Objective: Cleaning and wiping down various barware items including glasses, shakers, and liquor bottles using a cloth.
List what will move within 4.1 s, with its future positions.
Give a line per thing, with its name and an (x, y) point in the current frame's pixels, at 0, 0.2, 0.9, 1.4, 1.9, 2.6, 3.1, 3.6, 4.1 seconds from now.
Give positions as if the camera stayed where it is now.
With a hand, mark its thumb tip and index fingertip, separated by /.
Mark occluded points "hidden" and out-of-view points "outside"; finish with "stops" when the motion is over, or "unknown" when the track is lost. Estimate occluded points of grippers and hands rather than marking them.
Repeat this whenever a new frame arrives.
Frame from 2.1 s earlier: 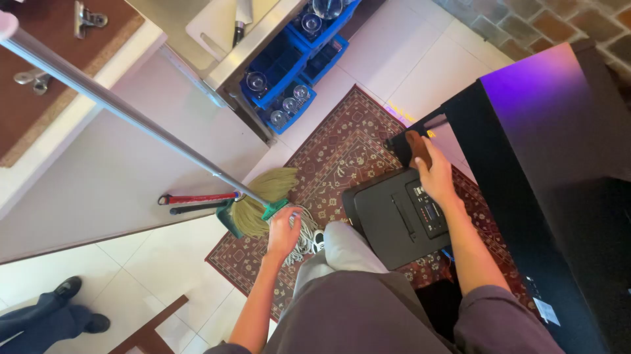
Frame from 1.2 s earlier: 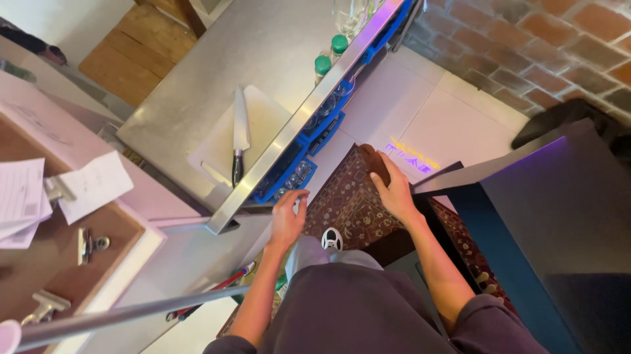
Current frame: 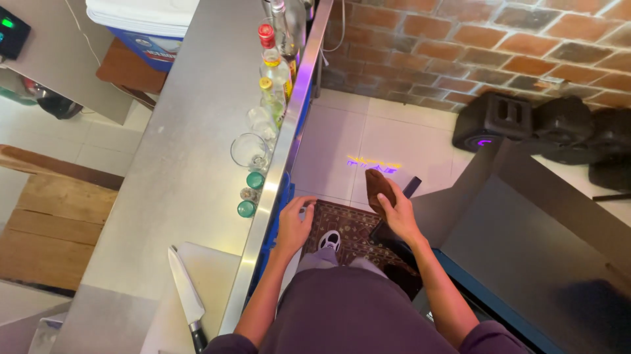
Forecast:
brown cloth: (378, 190) (369, 183) (362, 170) (275, 186) (251, 200) (237, 210) (222, 214) (240, 214) (236, 216)
green-capped spice shaker: (247, 208) (247, 208) (247, 208) (247, 208) (247, 208) (241, 165) (172, 155) (152, 169) (102, 200)
left hand: (311, 205)/(314, 198) (316, 200)/(319, 194) (269, 163)/(270, 157) (228, 215)/(226, 208) (212, 196)/(210, 189) (271, 175)/(281, 158) (241, 154)/(235, 131) (206, 150)/(199, 130) (163, 169)/(169, 151)
right hand: (379, 195)/(386, 178) (373, 185)/(378, 169) (364, 174)/(365, 154) (286, 206)/(272, 178) (247, 226)/(229, 210) (235, 233)/(230, 213) (245, 213)/(237, 204) (254, 172)/(257, 150) (237, 228)/(224, 196)

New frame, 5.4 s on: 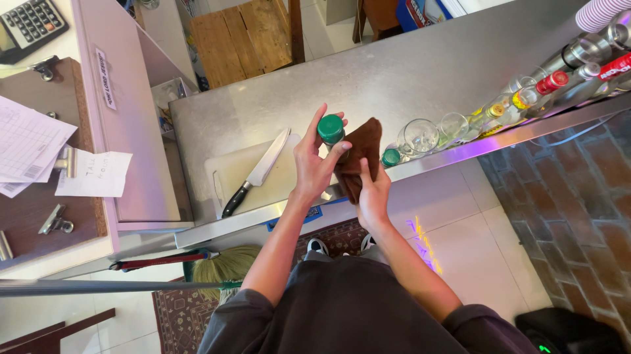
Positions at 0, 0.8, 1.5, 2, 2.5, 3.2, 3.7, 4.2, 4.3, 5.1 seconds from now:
brown cloth: (359, 155) (357, 136) (355, 162) (367, 161) (375, 138) (361, 149) (359, 147) (380, 156) (378, 160) (394, 174)
green-capped spice shaker: (331, 135) (342, 137) (351, 131) (356, 136) (343, 119) (352, 133) (362, 135) (334, 125) (329, 126) (327, 125)
left hand: (350, 143)/(324, 104) (339, 129)/(344, 113) (362, 132)/(358, 111) (363, 141)/(359, 115) (357, 128)/(344, 104) (353, 118)/(355, 101) (371, 150)/(368, 114) (342, 134)/(337, 111) (337, 133)/(331, 114) (340, 131)/(328, 101)
right hand: (365, 160)/(357, 151) (357, 142)/(360, 120) (370, 139)/(345, 131) (380, 138)/(355, 148) (378, 134)/(380, 125) (375, 128)/(344, 131) (374, 124)/(355, 132) (397, 148)/(380, 144) (398, 154)/(373, 148) (418, 173)/(393, 160)

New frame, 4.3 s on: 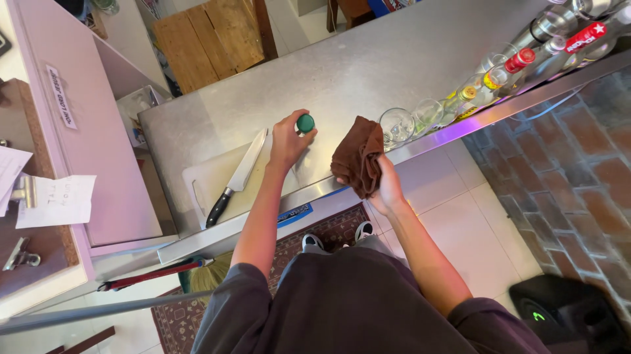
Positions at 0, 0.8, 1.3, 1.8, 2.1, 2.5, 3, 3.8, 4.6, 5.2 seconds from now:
brown cloth: (357, 156) (375, 168) (412, 191) (400, 188) (389, 188) (349, 171) (349, 163) (347, 137) (342, 120) (344, 133)
small clear glass shaker: hidden (349, 155) (349, 155) (341, 152) (335, 140) (341, 143) (342, 137) (338, 127) (330, 128) (333, 120)
left hand: (315, 131)/(308, 112) (319, 129)/(303, 100) (346, 158)/(358, 140) (342, 158)/(348, 143) (335, 144)/(333, 126) (340, 149)/(340, 125) (353, 146)/(347, 122) (324, 124)/(348, 120) (335, 135)/(337, 102) (325, 118)/(337, 96)
right hand: (377, 148)/(352, 144) (399, 164)/(373, 154) (436, 179)/(405, 162) (424, 177)/(392, 167) (410, 172)/(378, 162) (380, 143)/(341, 138) (366, 129)/(345, 133) (337, 137)/(350, 106) (335, 119)/(324, 123) (347, 122)/(336, 112)

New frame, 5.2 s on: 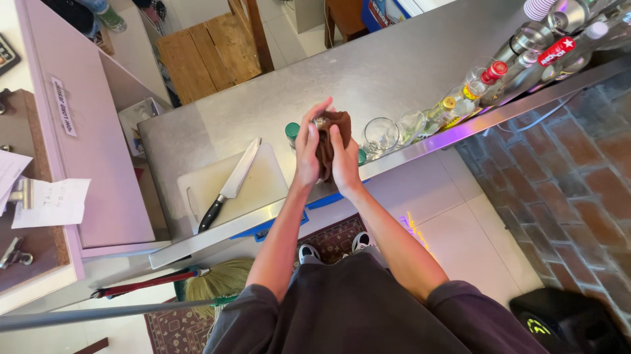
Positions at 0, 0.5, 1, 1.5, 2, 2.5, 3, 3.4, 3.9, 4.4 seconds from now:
brown cloth: (333, 138) (336, 135) (337, 143) (358, 157) (368, 163) (378, 165) (396, 168) (386, 170) (345, 171) (344, 159)
small clear glass shaker: (321, 125) (323, 130) (319, 129) (319, 112) (317, 127) (319, 133) stops
green-capped spice shaker: (362, 156) (362, 156) (362, 156) (362, 156) (362, 156) (362, 156) (363, 144) (354, 139) (328, 121) (335, 127)
left hand: (312, 123)/(325, 103) (313, 129)/(331, 111) (313, 123)/(319, 116) (323, 113)/(320, 97) (317, 130)/(319, 119) (315, 136)/(320, 122) (368, 157)/(359, 140) (359, 149)/(352, 138) (313, 120)/(315, 110) (346, 150)/(335, 109)
right hand: (336, 127)/(326, 118) (330, 133)/(331, 122) (329, 135)/(332, 132) (355, 146)/(351, 146) (377, 144)/(362, 145) (392, 145)/(373, 148) (416, 150)/(395, 147) (409, 152)/(383, 148) (375, 147)/(336, 145) (359, 128)/(338, 142)

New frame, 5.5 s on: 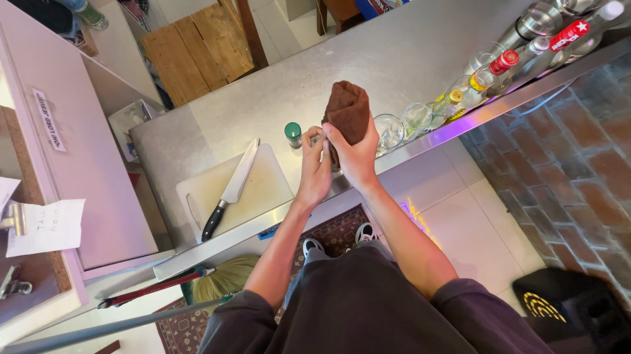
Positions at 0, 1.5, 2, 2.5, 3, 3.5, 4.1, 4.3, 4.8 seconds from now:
brown cloth: (346, 114) (373, 103) (388, 106) (352, 125) (331, 138) (338, 152) (351, 180) (362, 183) (411, 188)
green-capped spice shaker: (325, 141) (358, 139) (372, 139) (335, 124) (297, 123) (286, 164) (291, 156) stops
left hand: (327, 142)/(334, 128) (355, 146)/(352, 132) (348, 141)/(369, 139) (338, 140)/(322, 112) (312, 133)/(292, 110) (294, 171)/(282, 157) (301, 166)/(282, 148) (295, 166)/(280, 145) (384, 166)/(363, 117)
right hand: (328, 126)/(344, 105) (361, 104)/(366, 94) (401, 102)/(382, 96) (362, 116)/(348, 102) (325, 125)/(321, 131) (372, 127)/(335, 124) (382, 154)/(344, 153) (396, 160)/(354, 157) (444, 176)/(407, 161)

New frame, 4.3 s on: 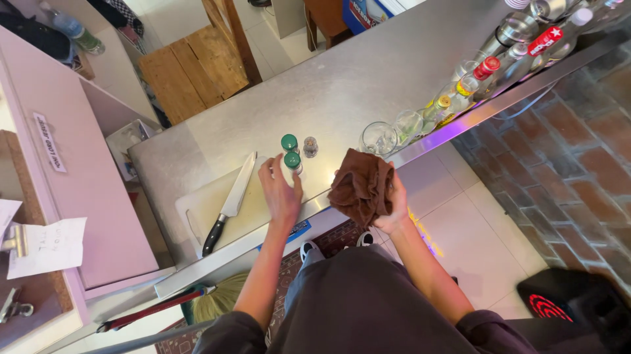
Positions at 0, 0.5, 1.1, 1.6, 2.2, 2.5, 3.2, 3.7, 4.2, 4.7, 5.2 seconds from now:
brown cloth: (362, 187) (410, 190) (422, 193) (386, 181) (352, 166) (363, 149) (351, 154) (373, 151) (373, 136) (348, 157) (369, 126)
clear stemmed wine glass: (379, 140) (372, 142) (366, 142) (319, 107) (342, 117) (333, 115) (325, 100) (331, 109) (322, 103) (331, 105) (355, 109)
left hand: (295, 174)/(280, 154) (382, 170)/(359, 123) (385, 161)/(363, 123) (333, 119)/(311, 86) (363, 143)/(336, 95) (353, 136)/(329, 92) (340, 119)/(328, 77) (326, 125)/(332, 74) (333, 107)/(318, 74) (348, 122)/(328, 86) (351, 118)/(327, 87)
right hand: (393, 162)/(352, 162) (441, 177)/(404, 164) (450, 180)/(414, 166) (411, 163)/(382, 157) (353, 138)/(349, 137) (356, 141)/(362, 138) (343, 148)/(347, 127) (376, 128)/(357, 129) (393, 127)/(374, 115) (344, 144)/(347, 135) (391, 120)/(363, 106)

